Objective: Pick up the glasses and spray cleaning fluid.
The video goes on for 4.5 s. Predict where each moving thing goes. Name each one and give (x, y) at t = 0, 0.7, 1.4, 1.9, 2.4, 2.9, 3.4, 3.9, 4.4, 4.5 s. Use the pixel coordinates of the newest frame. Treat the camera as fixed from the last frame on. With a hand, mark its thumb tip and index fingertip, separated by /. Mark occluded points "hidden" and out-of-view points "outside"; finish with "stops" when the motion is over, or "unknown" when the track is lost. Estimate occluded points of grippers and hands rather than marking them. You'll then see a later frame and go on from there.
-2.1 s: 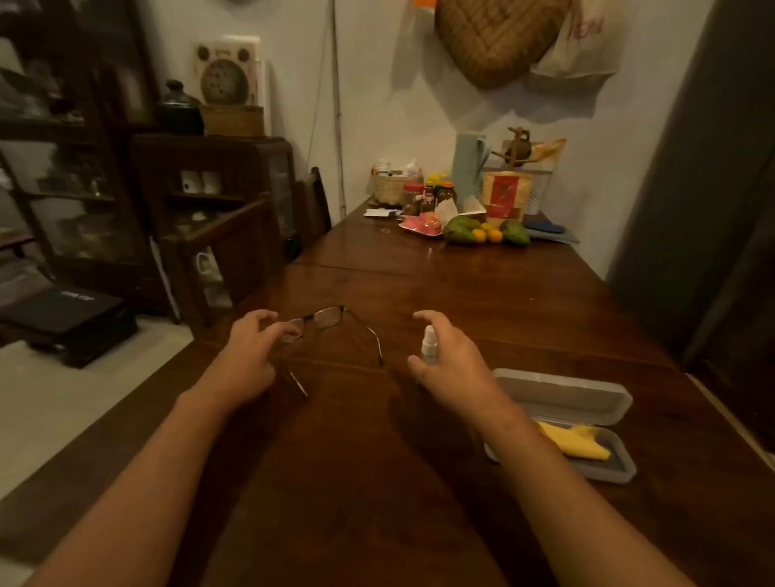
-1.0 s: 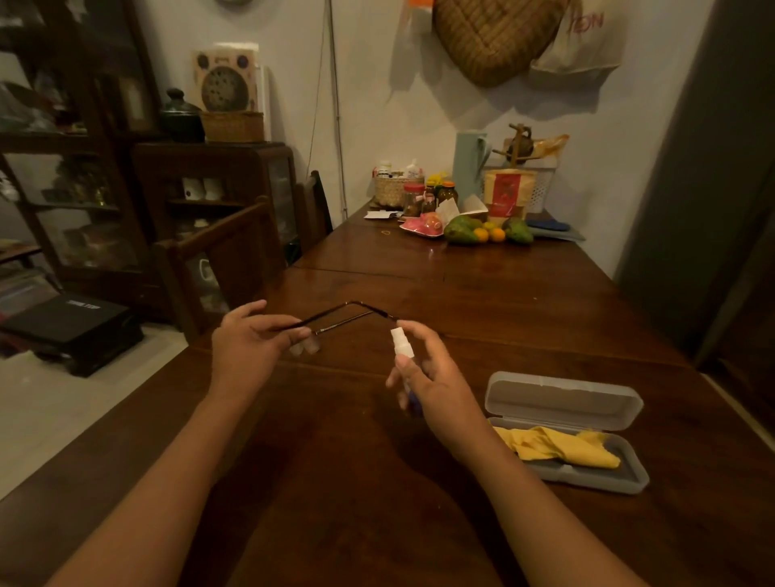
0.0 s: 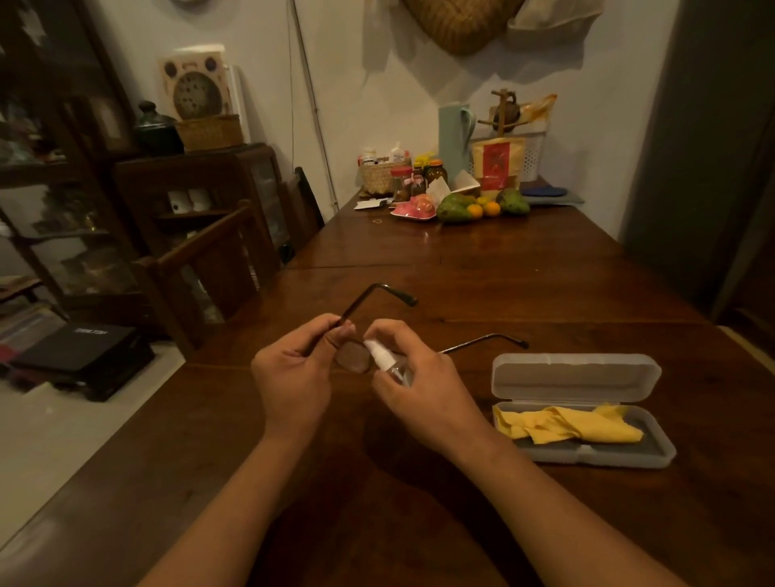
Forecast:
black-framed eyeglasses: (363, 355) (370, 359) (368, 358) (369, 350) (372, 353) (372, 352) (366, 352) (350, 351) (350, 366) (350, 365)
small spray bottle with white nozzle: (395, 370) (386, 353) (353, 356) (383, 360) (387, 365) (394, 360) (364, 371) (393, 367) (432, 357) (426, 359)
left hand: (343, 325)/(342, 313) (342, 323)/(342, 310) (337, 324)/(335, 313) (309, 319)/(304, 314) (311, 322)/(311, 320) (310, 323)/(310, 321) (315, 326)/(303, 318) (324, 350)/(317, 332) (289, 384)/(339, 351) (294, 356)/(343, 317)
right hand: (372, 374)/(359, 334) (381, 361)/(370, 314) (376, 355)/(359, 316) (415, 355)/(395, 318) (416, 362)/(397, 334) (433, 362)/(406, 331) (413, 377)/(381, 330) (419, 372)/(390, 323) (424, 361)/(401, 306) (421, 363)/(396, 306)

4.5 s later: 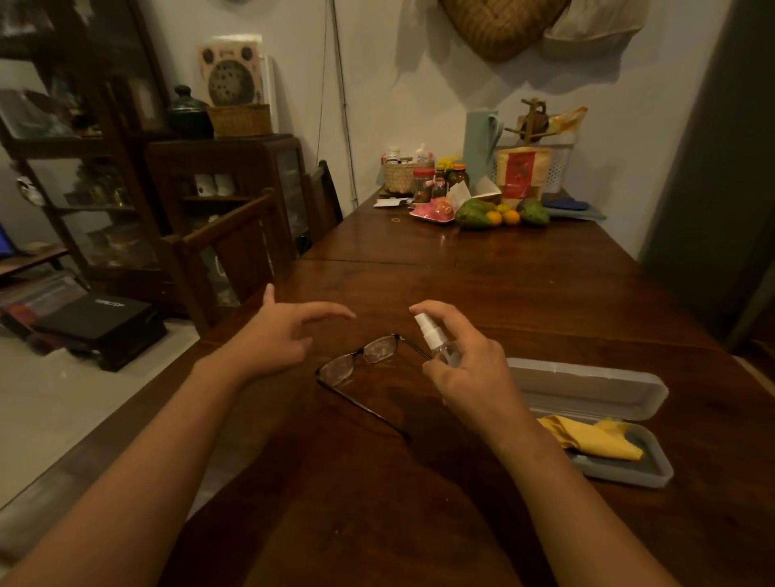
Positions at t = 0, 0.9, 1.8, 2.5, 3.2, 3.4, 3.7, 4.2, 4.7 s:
black-framed eyeglasses: (358, 357) (347, 356) (394, 337) (392, 337) (370, 353) (368, 356) (368, 356) (368, 352) (370, 344)
small spray bottle with white nozzle: (441, 346) (420, 357) (432, 337) (445, 328) (394, 364) (391, 364) (387, 364) (389, 362) (439, 337)
left hand: (305, 342)/(356, 310) (334, 349)/(345, 341) (390, 339)/(395, 323) (394, 335)/(393, 321) (375, 341)/(382, 338) (376, 345)/(385, 339) (375, 339)/(386, 332) (379, 341)/(384, 331) (380, 346)/(376, 333)
right hand: (428, 361)/(409, 303) (401, 362)/(383, 318) (429, 347)/(411, 313) (444, 336)/(424, 305) (390, 377)/(354, 326) (388, 376)/(357, 335) (385, 382)/(344, 334) (385, 380)/(349, 330) (419, 344)/(427, 315)

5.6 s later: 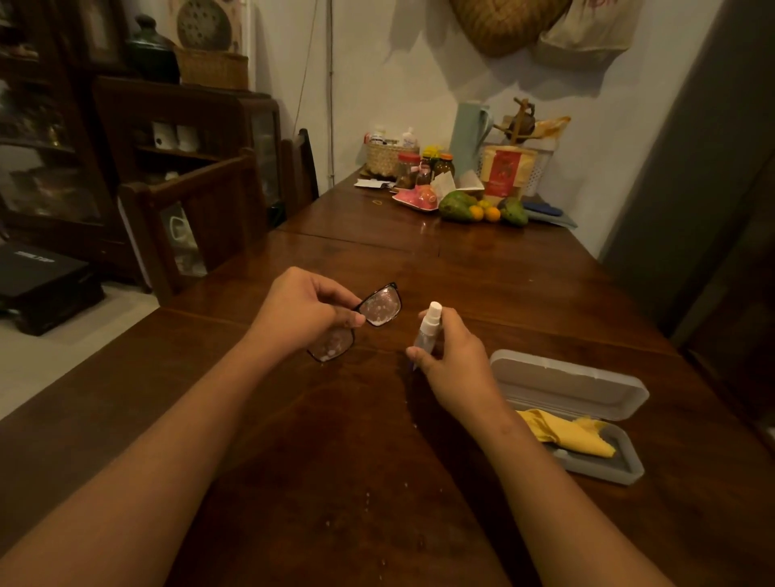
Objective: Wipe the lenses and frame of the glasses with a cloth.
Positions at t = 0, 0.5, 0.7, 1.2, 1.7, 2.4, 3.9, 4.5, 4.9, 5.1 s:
black-framed eyeglasses: (357, 321) (367, 339) (370, 344) (378, 340) (387, 344) (376, 338) (375, 338) (374, 342) stops
small spray bottle with white nozzle: (426, 335) (373, 396) stops
yellow cleaning cloth: (568, 433) (568, 433) (568, 433) (554, 417) (583, 417) (552, 371) (424, 334) (413, 342) (426, 336) (411, 350)
translucent plastic glasses case: (568, 414) (568, 414) (568, 414) (570, 389) (575, 394) (559, 383) stops
left hand: (365, 320)/(365, 307) (369, 345)/(372, 330) (373, 348)/(376, 333) (381, 344)/(384, 327) (389, 348)/(393, 331) (378, 343)/(383, 326) (377, 333)/(385, 318) stops
right hand: (407, 347)/(422, 312) (480, 361)/(472, 352) (533, 393)/(524, 389) (536, 409)/(542, 371) (566, 411)/(567, 384) (540, 324)/(532, 301) (419, 331)/(410, 307) (424, 341)/(400, 318) (433, 339)/(422, 303) (421, 341)/(405, 322)

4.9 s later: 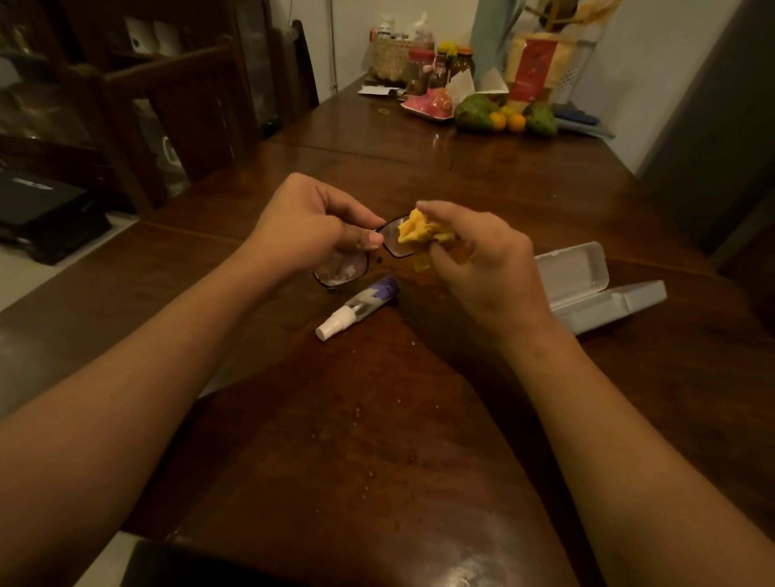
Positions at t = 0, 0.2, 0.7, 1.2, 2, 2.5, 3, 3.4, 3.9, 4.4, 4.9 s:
yellow cleaning cloth: (420, 229) (400, 245) (395, 251) (399, 256) (402, 265) (424, 256) (417, 256) (420, 261) (414, 251) (409, 253) (418, 262)
right hand: (436, 249)/(424, 205) (422, 251)/(403, 229) (409, 259)/(390, 237) (415, 267)/(397, 248) (414, 264)/(396, 253) (432, 232)/(425, 213) (423, 237)/(418, 227) (423, 231)/(424, 213) (410, 245)/(404, 215) (402, 256)/(392, 231) (433, 249)/(421, 230)

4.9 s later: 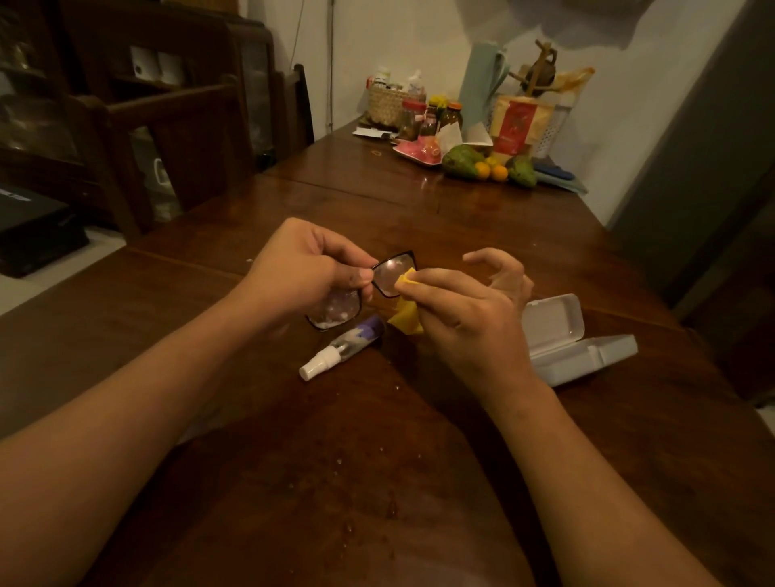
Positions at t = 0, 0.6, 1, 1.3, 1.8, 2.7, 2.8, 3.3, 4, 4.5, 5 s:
black-framed eyeglasses: (366, 289) (364, 289) (366, 297) (369, 299) (363, 298) (369, 301) (371, 302) (371, 306) (366, 298) (368, 299) (370, 304)
yellow cleaning cloth: (406, 307) (396, 319) (390, 276) (411, 314) (385, 290) (408, 322) (414, 320) (408, 323) stops
left hand: (365, 278)/(373, 272) (366, 279)/(375, 271) (366, 287)/(377, 279) (367, 289)/(380, 281) (364, 288)/(377, 281) (369, 288)/(380, 283) (370, 289)/(380, 284) (370, 291)/(382, 284) (360, 286)/(378, 282) (362, 287)/(380, 282) (365, 294)/(384, 287)
right hand: (420, 295)/(410, 276) (402, 295)/(389, 276) (402, 295)/(385, 276) (410, 292)/(395, 271) (397, 306)/(383, 277) (406, 291)/(404, 275) (415, 287)/(416, 272) (399, 288)/(399, 275) (412, 293)/(411, 277) (406, 293)/(404, 275) (398, 296)/(397, 278)

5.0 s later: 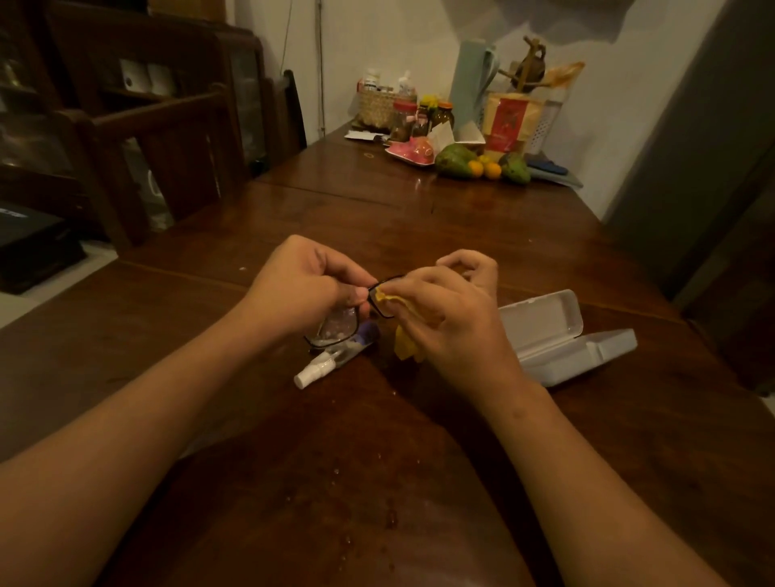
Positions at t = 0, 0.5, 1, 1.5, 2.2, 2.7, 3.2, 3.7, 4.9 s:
left hand: (359, 298)/(377, 291) (355, 287)/(372, 279) (357, 284)/(373, 276) (366, 284)/(377, 273) (364, 287)/(378, 274) (364, 287)/(380, 277) (362, 291)/(378, 280) (362, 287)/(377, 276) (357, 282)/(373, 270)
right hand: (392, 300)/(390, 281) (410, 307)/(398, 291) (404, 299)/(402, 281) (399, 304)/(397, 282) (400, 300)/(397, 278) (397, 292)/(393, 273) (397, 296)/(391, 276) (408, 295)/(404, 275) (393, 318)/(389, 297)

